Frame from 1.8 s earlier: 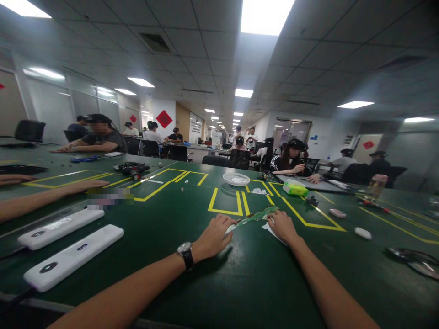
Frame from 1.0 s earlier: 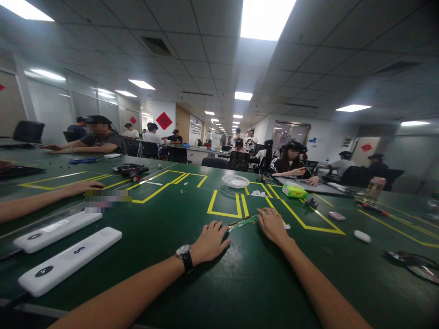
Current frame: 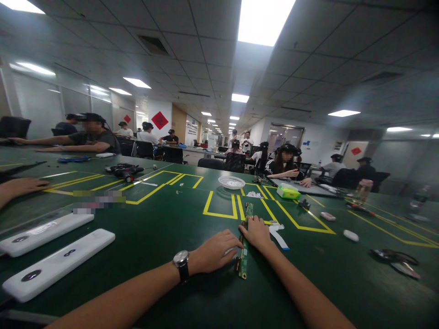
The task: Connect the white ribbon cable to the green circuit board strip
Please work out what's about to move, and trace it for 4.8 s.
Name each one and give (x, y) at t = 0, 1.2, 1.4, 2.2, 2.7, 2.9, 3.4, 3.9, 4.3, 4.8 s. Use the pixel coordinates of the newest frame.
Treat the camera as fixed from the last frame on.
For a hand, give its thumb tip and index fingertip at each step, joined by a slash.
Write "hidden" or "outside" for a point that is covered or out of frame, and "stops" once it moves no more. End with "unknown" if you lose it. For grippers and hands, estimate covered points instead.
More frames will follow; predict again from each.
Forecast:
green circuit board strip: (245, 243) (224, 245) (224, 247) (211, 239) (209, 241) (210, 238) (209, 237) (212, 248) stops
white ribbon cable: (277, 235) (277, 235) (269, 234) (248, 230) (250, 240) (243, 232) (248, 241) (235, 250) (234, 253) (237, 254)
left hand: (238, 252)/(246, 250) (215, 215)/(215, 214) (213, 217)/(210, 206) (216, 212)/(209, 204) (217, 210)/(219, 211) (218, 212)/(220, 212) (216, 210)/(219, 209) (220, 216)/(221, 215) stops
right hand: (241, 225)/(248, 219) (232, 228)/(230, 220) (261, 217)/(266, 219) (246, 228)/(246, 223) (244, 226)/(243, 226) (240, 227)/(243, 223) (236, 226)/(238, 228) (226, 227)/(227, 237) stops

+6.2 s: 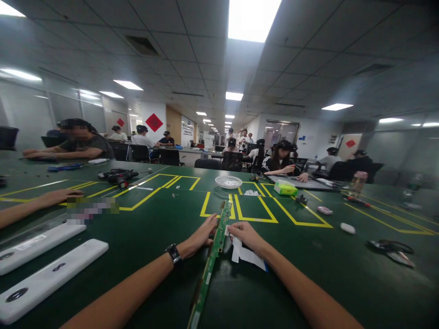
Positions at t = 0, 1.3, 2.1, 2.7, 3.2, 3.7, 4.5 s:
green circuit board strip: (217, 245) (237, 218) (238, 240) (237, 239) (221, 237) (221, 245) (213, 248)
white ribbon cable: (244, 254) (250, 228) (258, 229) (264, 230) (264, 230) (249, 224) (242, 246)
left hand: (217, 218)/(220, 215) (216, 225)/(219, 221) (230, 251)/(239, 253) (223, 233)/(227, 223) (218, 222)/(218, 227) (210, 220)/(212, 220) (216, 219)/(210, 211)
right hand: (228, 227)/(231, 237) (252, 224)/(249, 221) (243, 221)/(246, 221) (238, 235)/(234, 229) (222, 239)/(220, 235) (248, 226)/(253, 225) (237, 235)/(240, 228)

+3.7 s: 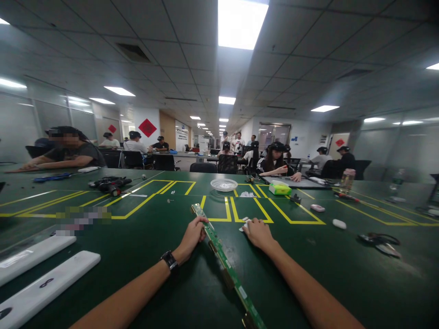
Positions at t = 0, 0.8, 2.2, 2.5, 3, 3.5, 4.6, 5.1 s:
green circuit board strip: (217, 249) (210, 252) (205, 253) (204, 253) (207, 256) (224, 235) (235, 225) (237, 227)
white ribbon cable: (244, 226) (238, 248) (227, 260) (228, 256) (230, 256) (250, 238) (250, 222) (264, 227)
left hand: (205, 223)/(208, 223) (211, 222)/(206, 215) (211, 220)/(213, 222) (212, 222)/(214, 223) (215, 226)/(217, 223) (209, 220)/(210, 216) (217, 236)/(221, 232) (218, 238)/(223, 234)
right hand: (244, 227)/(249, 226) (233, 237)/(236, 230) (218, 234)/(221, 240) (217, 234)/(220, 240) (216, 235)/(220, 244) (244, 216)/(244, 224) (253, 221)/(253, 221) (241, 223)/(241, 220)

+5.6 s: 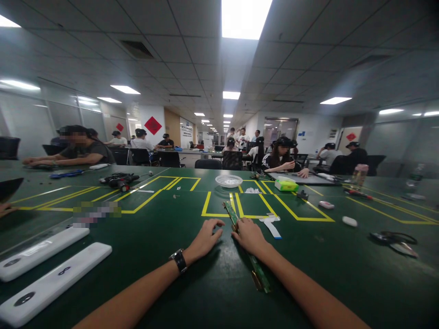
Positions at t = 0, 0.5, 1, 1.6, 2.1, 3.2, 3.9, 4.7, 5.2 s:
green circuit board strip: (240, 238) (231, 237) (220, 242) (213, 246) (209, 245) (211, 244) (212, 244) (215, 245) (231, 231)
white ribbon cable: (271, 226) (271, 226) (271, 226) (257, 221) (234, 234) (235, 262) (234, 261) (243, 264) (258, 241)
left hand: (221, 231)/(225, 226) (222, 228)/(224, 218) (218, 222)/(218, 226) (214, 223)/(217, 223) (215, 220)/(216, 214) (214, 219)/(216, 213) (216, 219)/(219, 213) (221, 223)/(224, 213) (212, 213)/(212, 208)
right hand: (234, 233)/(237, 228) (235, 241)/(228, 233) (219, 254)/(212, 239) (250, 225)/(256, 223) (233, 235)/(231, 229) (223, 232)/(229, 240) (222, 230)/(227, 240) (223, 234)/(228, 246) (246, 215)/(248, 226)

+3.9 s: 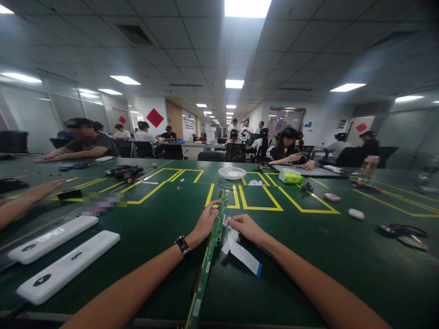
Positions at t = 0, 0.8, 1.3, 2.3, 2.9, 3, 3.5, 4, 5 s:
green circuit board strip: (216, 234) (220, 235) (234, 222) (247, 208) (250, 208) (248, 209) (246, 209) (247, 208) (248, 228)
white ribbon cable: (239, 250) (247, 253) (262, 232) (262, 215) (267, 213) (265, 215) (261, 216) (269, 213) (279, 219)
left hand: (220, 210)/(222, 204) (225, 213)/(228, 204) (216, 204)/(216, 199) (225, 219)/(230, 209) (226, 221)/(230, 215) stops
right hand: (226, 220)/(231, 230) (227, 224)/(232, 236) (250, 206)/(252, 217) (263, 211)/(261, 210) (270, 210)/(266, 208) (266, 212)/(262, 209) (262, 212)/(260, 210) (271, 209)/(270, 207) (241, 218)/(245, 213)

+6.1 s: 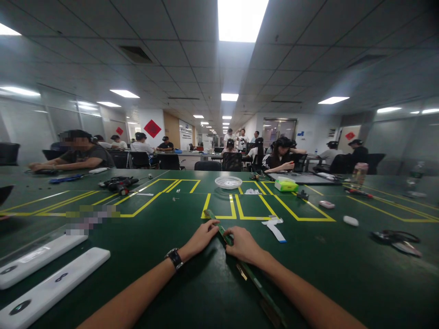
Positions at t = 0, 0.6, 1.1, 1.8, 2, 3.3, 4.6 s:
green circuit board strip: (232, 247) (219, 252) (216, 243) (216, 243) (216, 241) (212, 240) (211, 244)
white ribbon cable: (274, 228) (274, 228) (274, 228) (274, 228) (272, 231) (251, 253) (237, 261)
left hand: (219, 226)/(221, 223) (216, 225)/(218, 227) (218, 226)/(218, 215) (220, 222)/(222, 234) (219, 221)/(222, 237) (219, 218)/(219, 231) (219, 220)/(218, 230)
right hand: (228, 247)/(224, 237) (215, 250)/(213, 240) (223, 233)/(224, 236) (235, 223)/(236, 225) (256, 218)/(260, 216) (237, 233)/(239, 231) (222, 234)/(227, 242)

